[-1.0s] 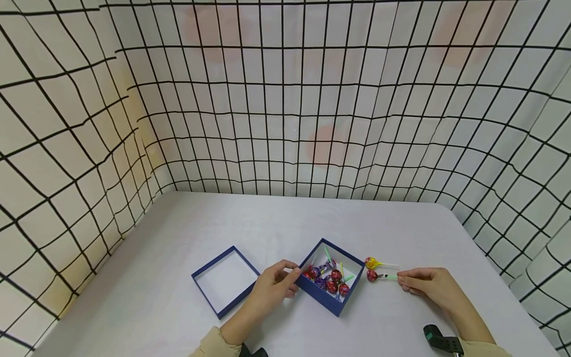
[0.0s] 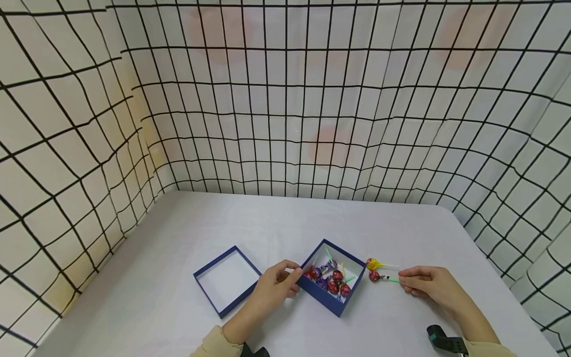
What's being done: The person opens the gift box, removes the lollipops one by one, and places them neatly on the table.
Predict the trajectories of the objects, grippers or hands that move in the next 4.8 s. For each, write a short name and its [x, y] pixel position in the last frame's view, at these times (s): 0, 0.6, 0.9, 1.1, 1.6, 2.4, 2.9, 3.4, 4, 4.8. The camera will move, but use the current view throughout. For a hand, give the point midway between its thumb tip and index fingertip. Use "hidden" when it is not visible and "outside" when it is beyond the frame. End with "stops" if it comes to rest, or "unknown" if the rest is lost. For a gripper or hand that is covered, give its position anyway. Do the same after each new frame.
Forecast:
right hand: [402, 275] [397, 258] [383, 251] [371, 249] [347, 248] [332, 252] [329, 252] [332, 253] [336, 254] [343, 253]

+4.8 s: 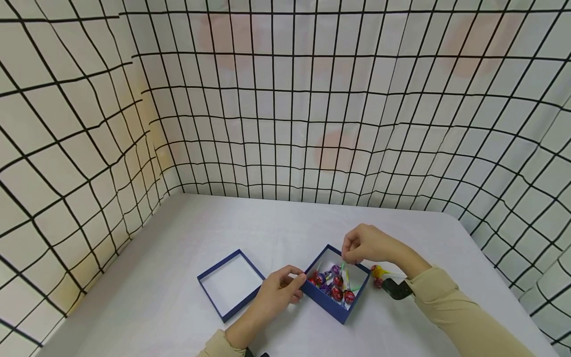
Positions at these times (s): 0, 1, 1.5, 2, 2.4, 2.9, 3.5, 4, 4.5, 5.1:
dark red lollipop with green stick: [340, 277] [338, 269] [345, 269] [359, 270] [367, 274] [378, 277] [384, 290] [385, 296] stops
right hand: [348, 258] [355, 259] [368, 259] [383, 262] [395, 266] [405, 272] [409, 285] [411, 290] [412, 297] [410, 298]

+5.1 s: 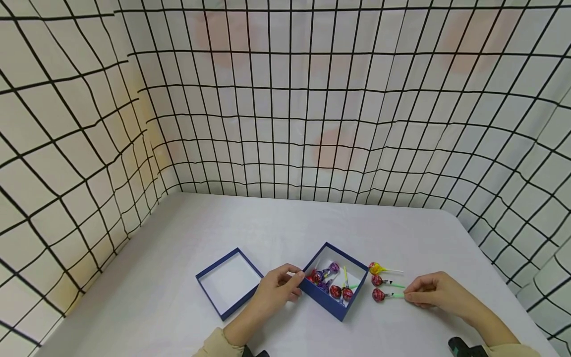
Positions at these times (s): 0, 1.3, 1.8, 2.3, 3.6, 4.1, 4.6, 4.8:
right hand: [408, 295] [403, 280] [372, 263] [342, 258] [325, 267] [324, 266] [322, 262] [323, 261]

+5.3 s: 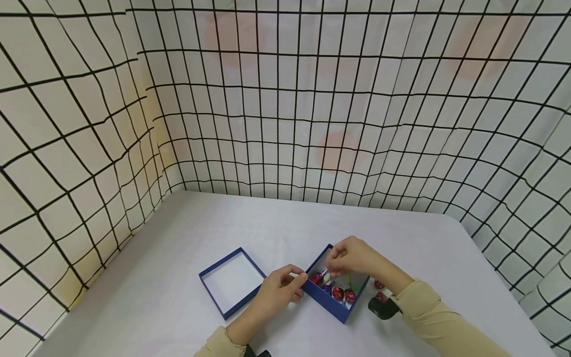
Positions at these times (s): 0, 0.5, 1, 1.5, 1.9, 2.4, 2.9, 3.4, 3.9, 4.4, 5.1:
bright red lollipop with white stick: [317, 278] [319, 279] [319, 276] [335, 270] [349, 270] [367, 277] [378, 288] [386, 301] [388, 307] [389, 310] [391, 311]
right hand: [331, 266] [333, 268] [338, 262] [357, 260] [373, 262] [393, 270] [405, 280] [412, 294] [414, 300] [416, 304] [417, 307]

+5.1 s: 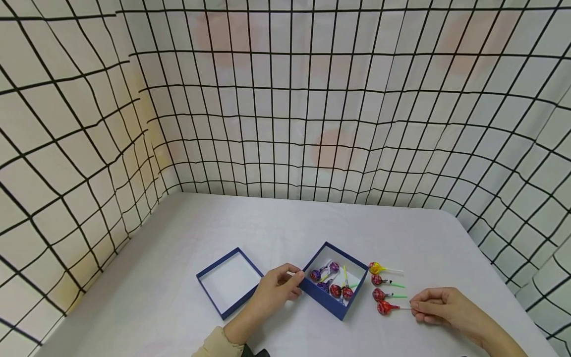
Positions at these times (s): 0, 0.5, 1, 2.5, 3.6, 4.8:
right hand: [414, 303] [415, 303] [413, 292] [350, 264] [348, 274] [348, 273]

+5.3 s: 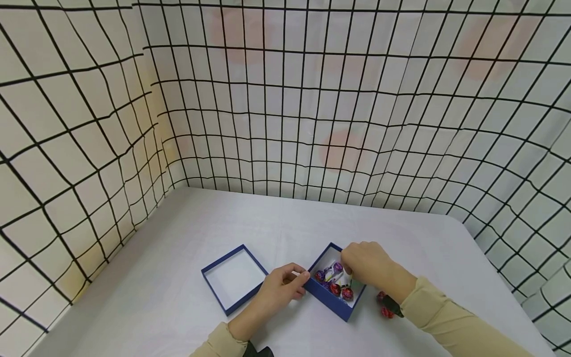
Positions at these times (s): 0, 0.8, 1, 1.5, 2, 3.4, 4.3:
dark red lollipop with yellow stick: [348, 290] [346, 276] [346, 276] [348, 273] [356, 278] [397, 321] [398, 328]
right hand: [355, 272] [359, 271] [360, 272] [364, 273] [374, 279] [416, 320] [414, 327]

